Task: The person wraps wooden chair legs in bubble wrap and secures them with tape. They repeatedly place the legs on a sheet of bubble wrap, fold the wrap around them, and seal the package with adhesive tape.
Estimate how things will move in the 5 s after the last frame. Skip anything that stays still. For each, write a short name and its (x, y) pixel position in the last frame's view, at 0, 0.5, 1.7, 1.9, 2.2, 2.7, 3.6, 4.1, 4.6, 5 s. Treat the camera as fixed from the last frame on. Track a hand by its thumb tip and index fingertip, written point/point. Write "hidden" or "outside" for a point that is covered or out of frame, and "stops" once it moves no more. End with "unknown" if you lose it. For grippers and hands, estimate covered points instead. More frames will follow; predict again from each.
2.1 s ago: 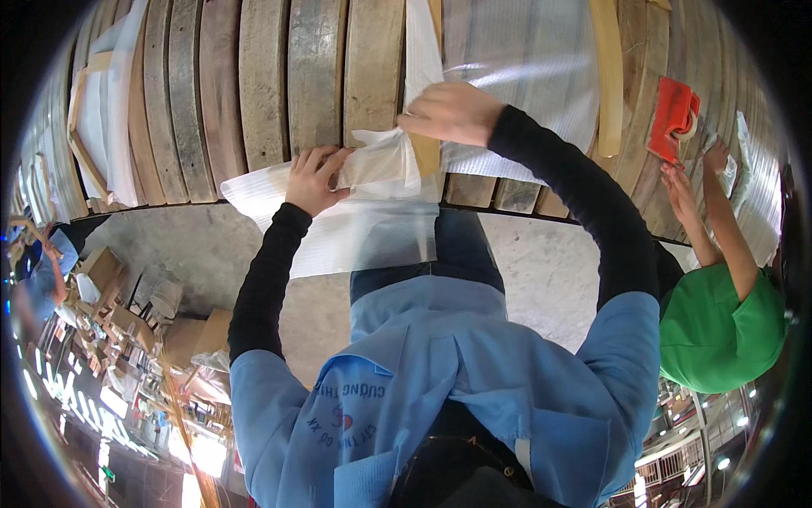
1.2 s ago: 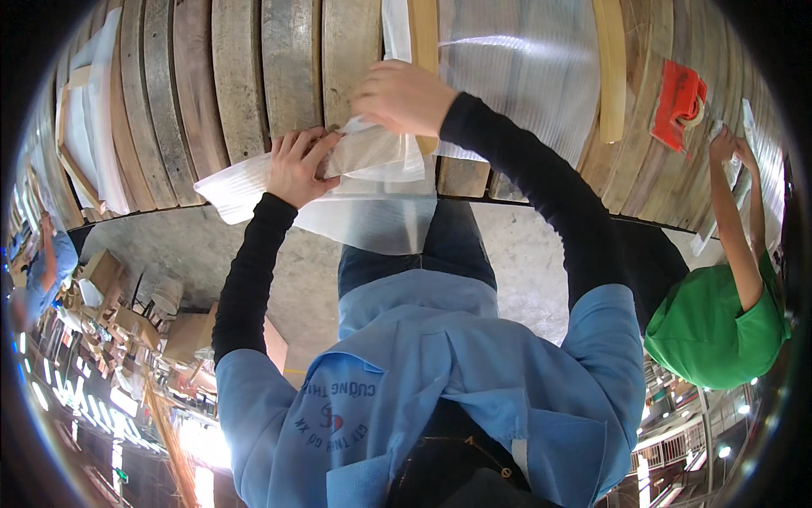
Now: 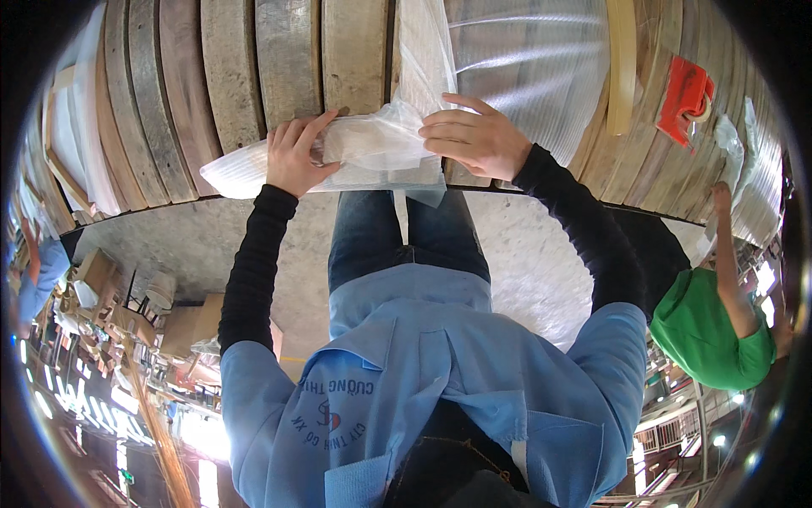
L-shaped wooden chair leg: (419, 133) (417, 133) (409, 123) (412, 119) (413, 122) (415, 104) (311, 161) (341, 166) hidden hidden
L-shaped wooden chair leg with black bracket: (622, 61) (622, 61) outside outside outside (170, 222) (320, 206) (416, 123) (419, 118) (411, 121)
short white wrap sheet: (343, 155) (321, 160) (312, 158) (313, 157) (308, 160) (322, 144) (307, 166) (315, 168) (299, 171) (297, 172)
left hand: (332, 162)/(333, 109) (382, 159)/(388, 97) (406, 186)/(430, 154) (412, 180)/(429, 146) (415, 178)/(425, 144) (420, 173)/(431, 139) (427, 177)/(429, 138) (433, 188)/(431, 145) (383, 151)/(385, 107) (378, 151)/(384, 98)
right hand: (450, 151)/(432, 147) (452, 150)/(442, 149) (594, 2)/(633, 19) (598, 12)/(629, 24) (674, 48)/(683, 54) (576, 299)/(606, 173) (430, 35)/(405, 29) (444, 23)/(435, 28) (429, 29)/outside (478, 111)/(485, 111)

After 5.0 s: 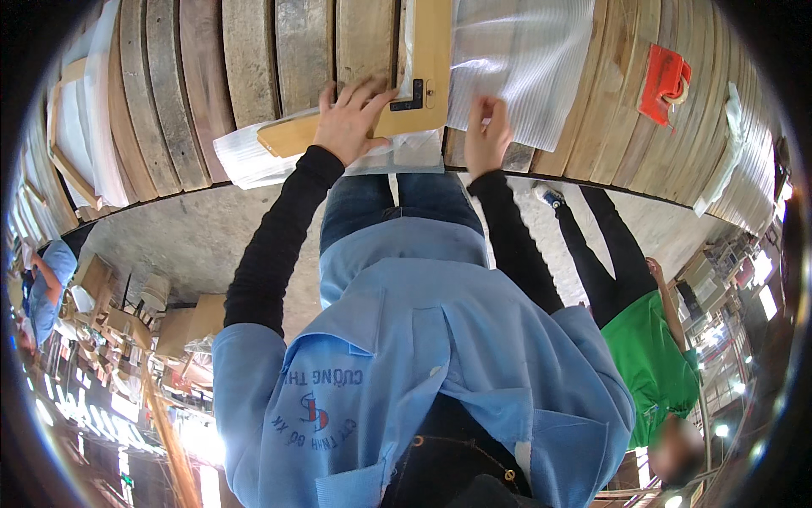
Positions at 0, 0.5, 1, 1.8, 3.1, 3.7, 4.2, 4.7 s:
L-shaped wooden chair leg with black bracket: (416, 108) (411, 105) (411, 105) (399, 94) (384, 89) (379, 99) (389, 101) (387, 90)
short white wrap sheet: (311, 152) (338, 159) (332, 108) (307, 99) (335, 241) (384, 254) (404, 257) (342, 198)
long white wrap sheet: (514, 63) (514, 63) (514, 63) (514, 63) (504, 33) (506, 21) (515, 22) (489, 63)
left hand: (384, 135)/(391, 88) (253, 173)/(265, 173) (155, 184)/(160, 165) (338, 114)/(352, 117) (304, 113)/(317, 87) (322, 137)/(328, 111) (351, 155)/(348, 151) (361, 164)/(345, 138)
right hand: (474, 100)/(480, 101) (427, 161)/(430, 167) (508, 60)/(492, 41) (365, 114)/(366, 79) (383, 145)/(334, 99) (382, 128)/(350, 96) (389, 111)/(363, 83) (364, 114)/(394, 77)

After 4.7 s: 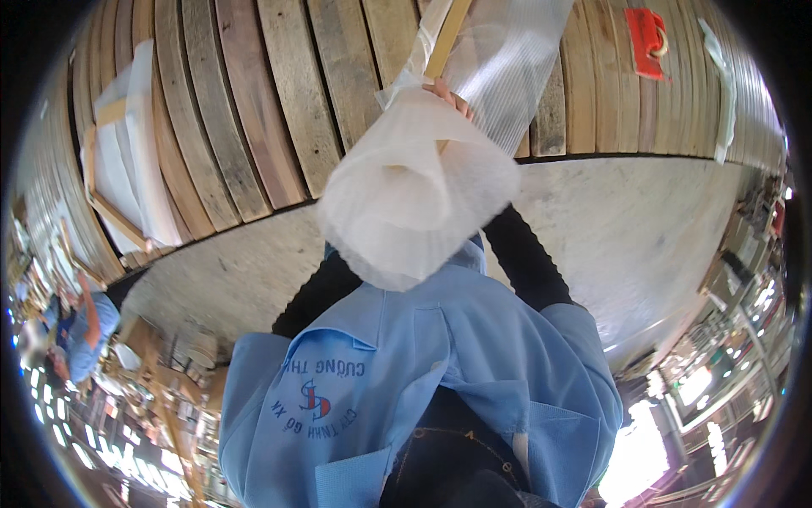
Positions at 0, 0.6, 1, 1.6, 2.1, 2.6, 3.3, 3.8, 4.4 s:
L-shaped wooden chair leg with black bracket: (429, 95) (417, 98) (411, 93) (521, 82) (535, 89) (527, 88) (590, 45) (529, 60) (451, 94)
short white wrap sheet: (412, 190) (300, 165) (309, 181) (490, 180) (495, 174) (493, 181) (624, 23) (516, 14) (300, 134)
long white wrap sheet: (501, 63) (482, 94) (479, 78) (519, 23) (526, 19) (510, 52) (555, 68) (542, 31) (511, 56)
left hand: (422, 162)/(403, 141) (384, 241)/(400, 216) (381, 88)/(383, 84) (506, 149)/(497, 107) (504, 100)/(507, 104) (520, 140)/(513, 109) (601, 54)/(583, 22) (536, 95)/(515, 40) (442, 153)/(397, 85)
right hand: (412, 123)/(431, 84) (404, 128)/(415, 93) (407, 133)/(419, 84) (664, 104)/(665, 105) (670, 70)/(662, 67) (640, 92)/(635, 87) (589, 87)/(618, 72) (579, 116)/(531, 45) (472, 122)/(427, 73)

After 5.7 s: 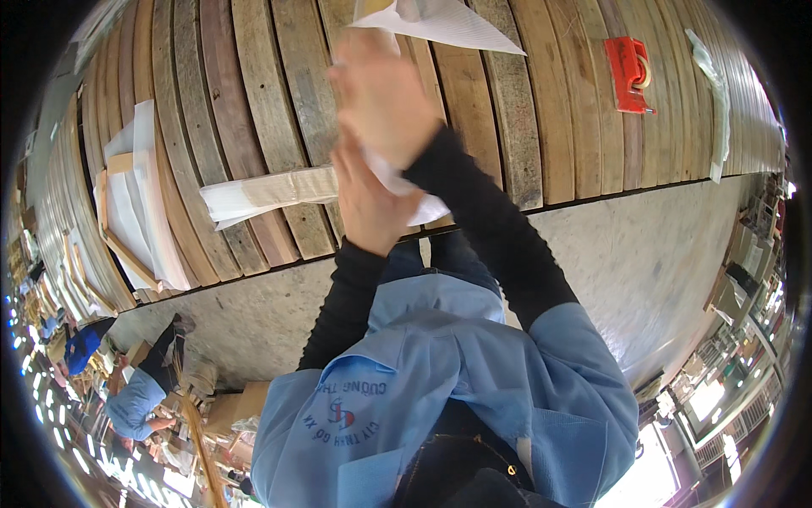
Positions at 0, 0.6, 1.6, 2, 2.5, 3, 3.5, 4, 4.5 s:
L-shaped wooden chair leg with black bracket: (362, 171) (356, 129) (374, 130) (353, 106) (311, 124) (261, 150) (208, 185) (268, 106) (378, 94)
short white wrap sheet: (273, 193) (227, 186) (239, 191) (236, 182) hidden hidden hidden hidden (240, 175)
long white wrap sheet: (425, 28) (344, 109) (345, 92) (343, 93) (279, 134) (189, 213) (162, 169) (121, 66) outside
left hand: (402, 179)/(354, 123) (275, 148)/(280, 149) (379, 92)/(354, 94) (363, 96)/(348, 92) unknown
right hand: (330, 92)/(336, 77) outside (381, 75)/(392, 92) (373, 76)/(367, 89) (320, 160)/(279, 108) (307, 181)/(306, 177) (360, 191)/(351, 161) (366, 81)/(327, 69) (419, 119)/(419, 106)

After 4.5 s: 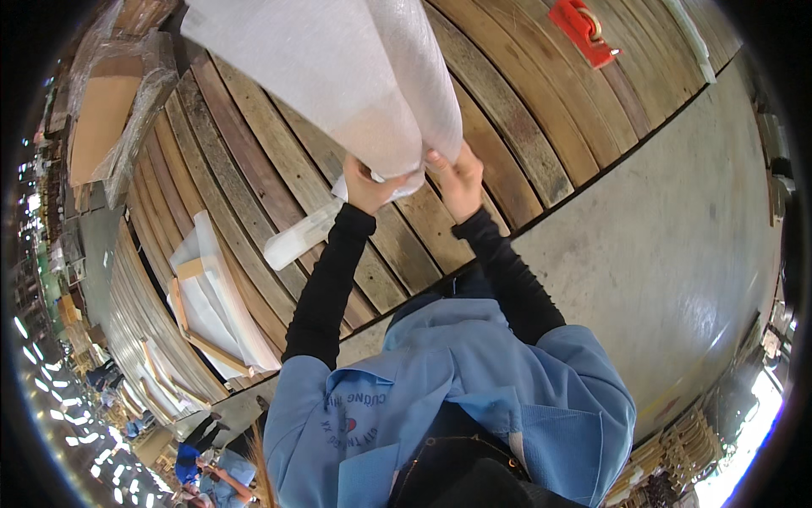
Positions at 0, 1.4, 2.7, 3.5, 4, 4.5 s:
L-shaped wooden chair leg with black bracket: (387, 146) (528, 266) (427, 100) (443, 45) (433, 50) (443, 59)
short white wrap sheet: (302, 236) (437, 199) hidden (431, 135) (415, 160) (430, 126)
long white wrap sheet: (355, 76) (507, 264) (284, 129) (320, 16) (325, 9) (408, 38)
left hand: (410, 177)/(382, 139) (340, 305)/(347, 295) (440, 119)/(397, 100) (438, 62)/(409, 44) (425, 45)/(389, 31) (428, 42)/(392, 22)
right hand: (426, 154)/(422, 144) (529, 192)/(489, 212) (603, 40)/(600, 45) (565, 83)/(557, 79) (419, 75)/(415, 109) (434, 66)/(437, 41)

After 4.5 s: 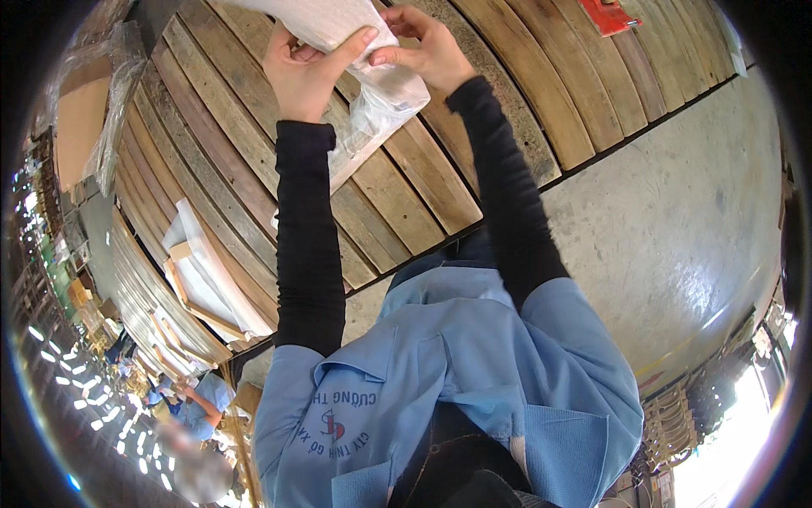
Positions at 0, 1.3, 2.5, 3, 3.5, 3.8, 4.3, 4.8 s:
L-shaped wooden chair leg with black bracket: (368, 57) (391, 195) (432, 118) (437, 94) (448, 93) (448, 94) (445, 94) (435, 111)
short white wrap sheet: (358, 140) hidden (487, 167) (488, 148) (491, 142) (493, 139) (492, 138) hidden
long white wrap sheet: (336, 25) (320, 181) (386, 109) (393, 83) (404, 81) (415, 86) (406, 84) (411, 102)
left hand: (356, 30)/(314, 10) (195, 151)/(189, 123) (267, 131)/(285, 108) (297, 120)/(313, 145) (455, 103)/(451, 80) (453, 108)/(450, 83) (442, 113)/(446, 82) (417, 133)/(444, 92)
right hand: (372, 53)/(379, 17) (482, 160)/(468, 158) (485, 83)/(478, 88) (468, 81)/(464, 87) (471, 87)/(471, 92) (609, 21)/(615, 20) (651, 33)/(645, 36) (530, 62)/(520, 72)

